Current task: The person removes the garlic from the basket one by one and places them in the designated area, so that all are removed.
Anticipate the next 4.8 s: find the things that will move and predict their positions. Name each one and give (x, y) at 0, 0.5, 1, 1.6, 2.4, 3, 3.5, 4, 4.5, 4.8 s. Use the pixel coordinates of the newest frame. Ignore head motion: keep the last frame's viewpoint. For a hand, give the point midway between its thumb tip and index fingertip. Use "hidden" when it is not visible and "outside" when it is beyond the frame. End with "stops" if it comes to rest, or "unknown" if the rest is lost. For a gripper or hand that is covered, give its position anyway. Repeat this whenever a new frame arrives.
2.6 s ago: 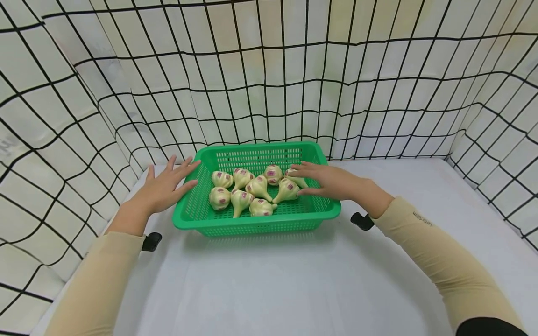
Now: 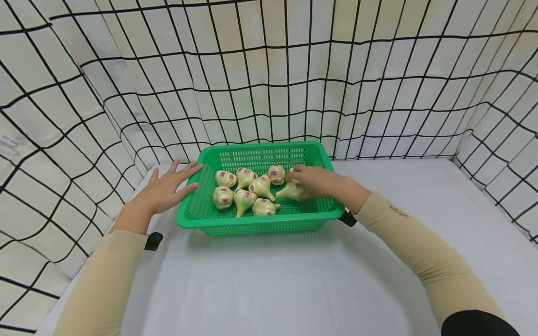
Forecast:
white garlic bulb with purple streaks: (293, 190) (295, 190) (297, 187) (300, 179) (313, 168) (334, 158) (348, 157) (362, 153) (380, 154) (389, 154)
right hand: (283, 191) (286, 192) (287, 188) (290, 178) (303, 169) (325, 159) (337, 157) (351, 154) (369, 152) (378, 152)

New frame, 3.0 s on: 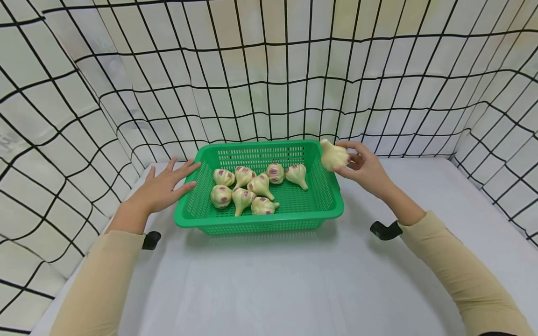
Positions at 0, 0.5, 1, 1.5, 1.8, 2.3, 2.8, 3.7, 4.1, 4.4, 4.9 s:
white garlic bulb with purple streaks: (334, 157) (346, 156) (361, 152) (379, 153) (388, 153) (397, 158) (403, 161) (402, 170) stops
right hand: (324, 157) (337, 156) (351, 153) (368, 151) (377, 151) (385, 156) (391, 159) (392, 167) stops

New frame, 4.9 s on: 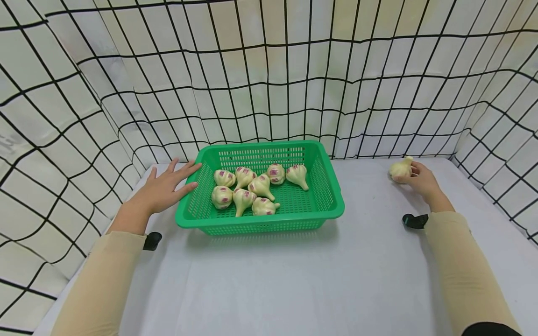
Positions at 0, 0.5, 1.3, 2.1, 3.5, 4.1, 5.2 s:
right hand: (392, 169) (394, 168) (407, 169) (390, 156) (334, 148) (312, 151) (291, 169)

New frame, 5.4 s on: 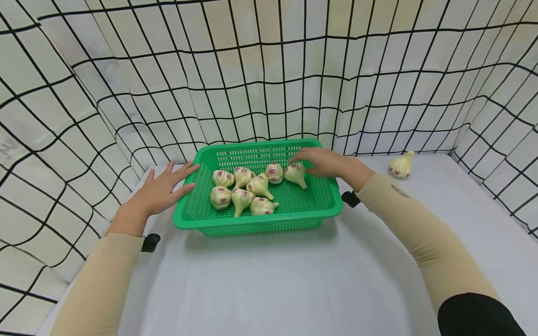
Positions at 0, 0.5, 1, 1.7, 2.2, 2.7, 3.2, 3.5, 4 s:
right hand: (286, 168) (285, 173) (284, 173) (281, 180) (286, 183) (284, 181) (284, 182) (285, 176) (287, 173)

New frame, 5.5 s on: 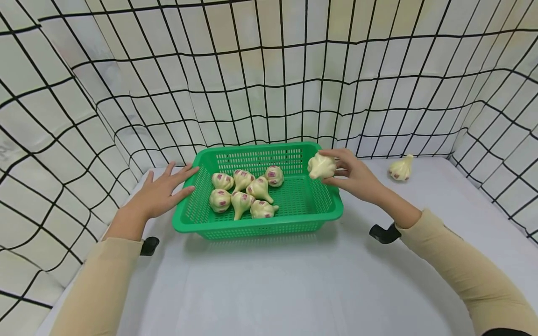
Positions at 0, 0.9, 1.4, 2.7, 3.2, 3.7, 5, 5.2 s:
white garlic bulb with purple streaks: (321, 167) (354, 162) (372, 158) (422, 155) (431, 159) (433, 165) (428, 171) (428, 171)
right hand: (311, 167) (345, 162) (364, 157) (411, 154) (419, 157) (422, 163) (421, 169) (421, 171)

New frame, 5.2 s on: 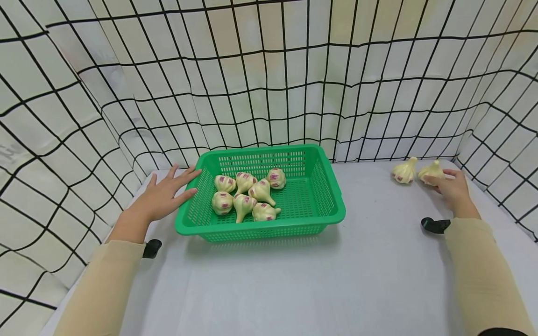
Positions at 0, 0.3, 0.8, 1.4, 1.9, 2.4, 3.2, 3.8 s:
right hand: (425, 173) (424, 173) (423, 173) (422, 174) (424, 174) (431, 176) (425, 158) (390, 151)

